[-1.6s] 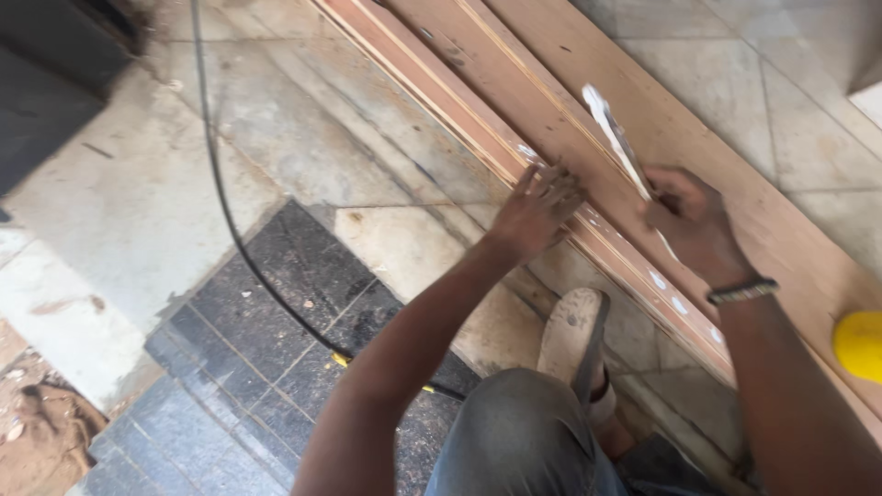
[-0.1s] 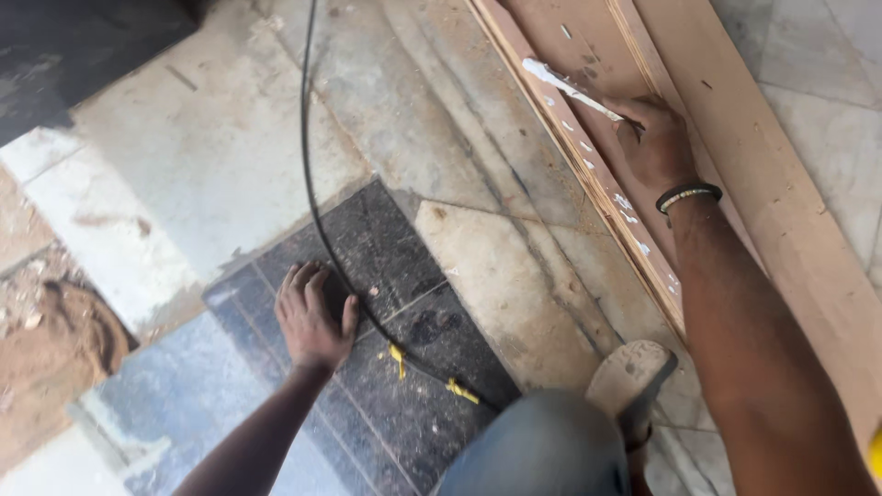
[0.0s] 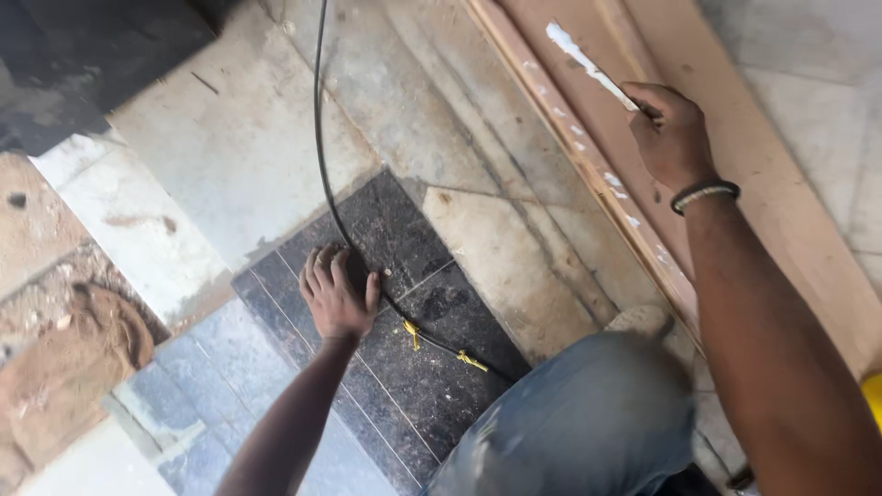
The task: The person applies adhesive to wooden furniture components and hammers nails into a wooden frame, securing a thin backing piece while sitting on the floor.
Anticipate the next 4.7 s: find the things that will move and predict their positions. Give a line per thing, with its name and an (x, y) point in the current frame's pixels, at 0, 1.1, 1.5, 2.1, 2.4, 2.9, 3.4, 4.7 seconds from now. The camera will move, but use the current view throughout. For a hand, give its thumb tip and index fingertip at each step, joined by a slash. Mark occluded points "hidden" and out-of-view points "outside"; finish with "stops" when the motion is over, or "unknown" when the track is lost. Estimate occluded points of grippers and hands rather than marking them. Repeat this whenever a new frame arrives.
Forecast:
flat glue spreader stick: (598, 74) (569, 53) outside outside outside (563, 2) outside outside
long plywood strip: (606, 179) (606, 179) (606, 179) (606, 179) (606, 179) (606, 179) (606, 179) (646, 368)
left hand: (372, 280)/(339, 256) (325, 249)/(292, 235) (328, 241)/(298, 227) (324, 231)/(298, 214) (327, 227)/(302, 210) (337, 228)/(304, 214) (437, 243)/(420, 222) (756, 449)/(781, 443)
right hand: (636, 120)/(626, 100) (608, 86)/(599, 66) (570, 17)/(563, 1) outside outside (602, 28)/(590, 22) outside outside

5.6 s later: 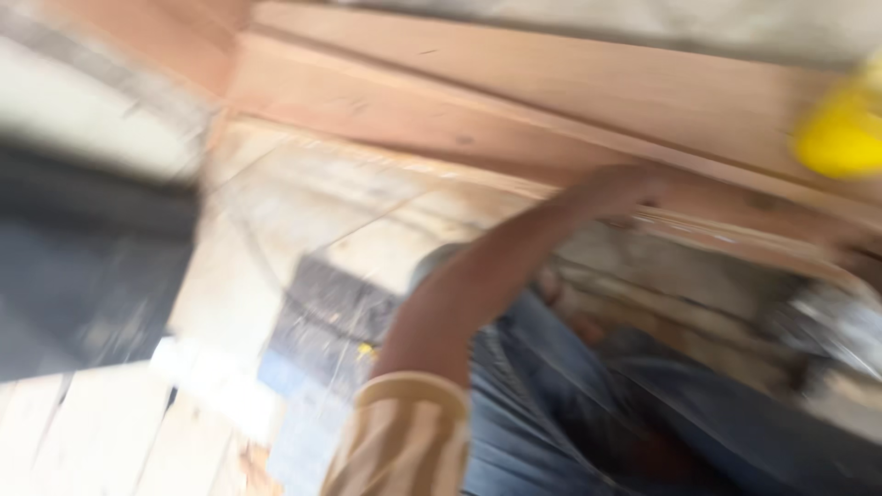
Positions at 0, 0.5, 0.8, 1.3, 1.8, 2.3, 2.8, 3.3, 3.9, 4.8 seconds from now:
long plywood strip: (634, 214) (571, 193) (598, 211) (589, 172) (629, 188) (614, 190) (611, 199) (592, 191) (589, 193) (831, 279)
wooden-handled hammer: (850, 377) (850, 377) (850, 377) (850, 377) (850, 377) (850, 377) (850, 377) (850, 377) (850, 377) outside
left hand: (638, 218)/(652, 204) (648, 241)/(656, 207) (673, 256)/(688, 225) (589, 205)/(605, 175) (573, 192)/(577, 164) (569, 200)/(569, 175) (571, 204)/(572, 177) (559, 193)/(559, 168) (558, 182)/(557, 179) unknown

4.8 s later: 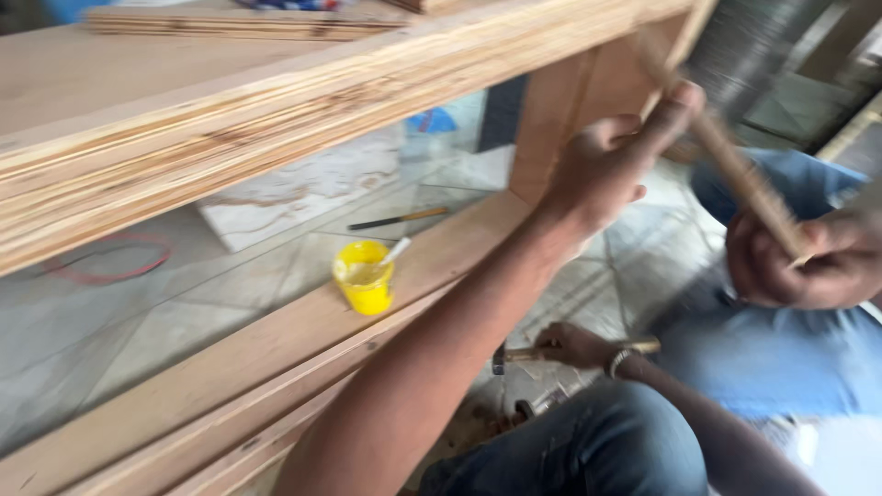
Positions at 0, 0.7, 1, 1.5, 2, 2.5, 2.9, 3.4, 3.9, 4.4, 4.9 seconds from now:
short plywood piece with white face: (724, 152) (597, 319) (564, 348) (579, 337) (569, 322) (558, 326) (597, 342) (589, 336) stops
wooden-handled hammer: (558, 353) (614, 411) (614, 411) (614, 411) (614, 411) (614, 411) (614, 411) (627, 384) (640, 384) (646, 384) (629, 390)
silver plastic nail packet: (457, 387) (457, 387) (457, 387) (457, 387) (457, 387) (457, 387) (471, 384) (473, 424) (468, 441) (466, 442) (455, 436)
left hand: (671, 120)/(656, 164) (589, 314)/(600, 337) (552, 336)/(567, 353) (566, 345)/(561, 350) (532, 326)/(524, 307) (532, 336)/(518, 300) (453, 384)/(450, 377) (452, 413)/(456, 420) (449, 435)/(449, 439) (447, 433)/(447, 437) (458, 396)/(455, 393)
right hand: (762, 215)/(739, 223) (591, 409)/(588, 408) (564, 444)/(565, 444) (580, 342)/(571, 350) (575, 308)/(577, 314) (575, 306)/(584, 307) (606, 349)/(624, 343) (597, 432)/(602, 402) (595, 432)/(602, 404) stops

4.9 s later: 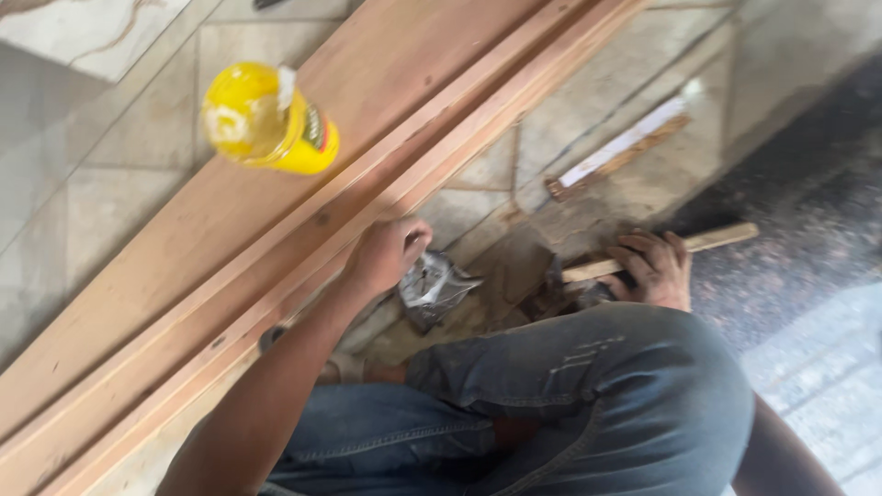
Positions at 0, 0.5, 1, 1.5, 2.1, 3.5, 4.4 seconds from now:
wooden-handled hammer: (641, 259) (591, 259) (592, 252) (606, 151) (666, 208) (596, 127) (552, 90)
left hand: (427, 243)/(424, 240) (376, 256)/(378, 256) (421, 208)/(419, 202) (537, 88)/(534, 85) (591, 139)/(598, 133) (528, 92)/(536, 84) (529, 88)/(535, 81)
right hand: (600, 279)/(614, 249) (588, 277)/(604, 248) (611, 250)/(627, 232) (639, 228)/(627, 201) (639, 265)/(645, 249) (606, 228)/(602, 218) (599, 181)/(602, 166)

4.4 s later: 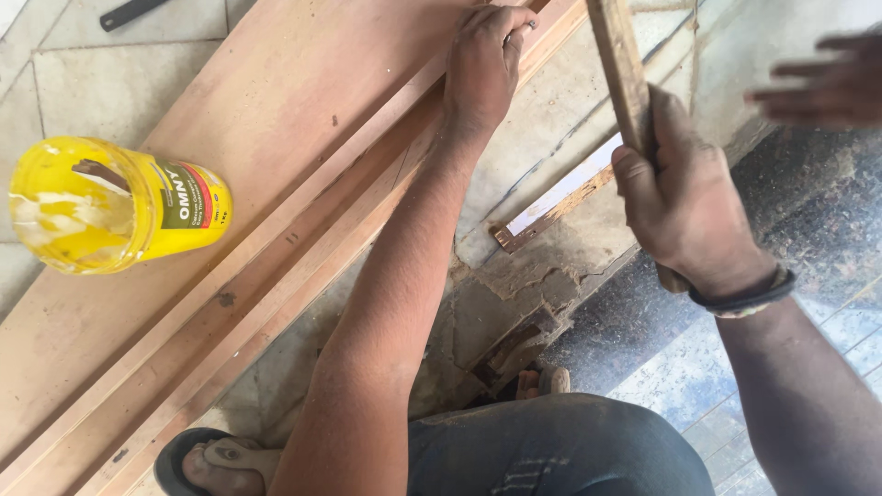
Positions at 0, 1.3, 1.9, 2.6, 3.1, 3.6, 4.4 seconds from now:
short plywood piece with white face: (562, 197) (584, 189) (569, 30) (565, 19) (556, 33) (464, 107) (454, 109)
wooden-handled hammer: (630, 96) (690, 204) (693, 196) (696, 193) (705, 189) (716, 183) (690, 188)
left hand: (520, 30)/(526, 19) (558, 220)/(544, 180) (534, 68)/(519, 62) (530, 57)/(514, 36) (525, 67)/(506, 55) (434, 161)/(403, 126) (487, 105)/(447, 68)
right hand: (624, 151)/(625, 130) (669, 238)/(665, 218) (674, 231)/(672, 209) (675, 227)/(674, 206) (681, 225)/(680, 202) (691, 221)/(690, 197) (672, 234)/(671, 204)

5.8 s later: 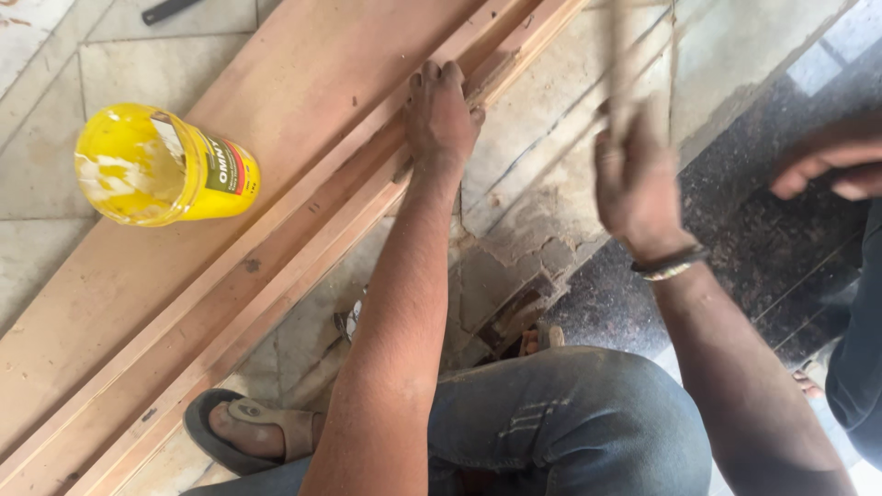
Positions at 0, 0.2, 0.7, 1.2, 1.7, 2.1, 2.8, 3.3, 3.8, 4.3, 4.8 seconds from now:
wooden-handled hammer: (620, 83) (617, 82) (585, 146) (579, 159) (570, 116) (660, 66) (572, 101) (563, 115) (581, 109) (672, 78) (678, 85)
left hand: (484, 107)/(453, 68) (478, 102)/(453, 67) (477, 116)/(442, 89) (479, 116)/(443, 86) (478, 116)/(445, 90) (479, 115)/(443, 86) (482, 111)/(446, 78) stops
right hand: (611, 126)/(610, 118) (600, 148)/(599, 141) (578, 202)/(575, 181) (574, 213)/(575, 193) (573, 178)/(576, 176) (615, 135)/(612, 125) (576, 160)/(577, 155) (570, 155)/(573, 144) (570, 179)/(571, 166) (616, 148)/(617, 133) (624, 141)/(627, 126)

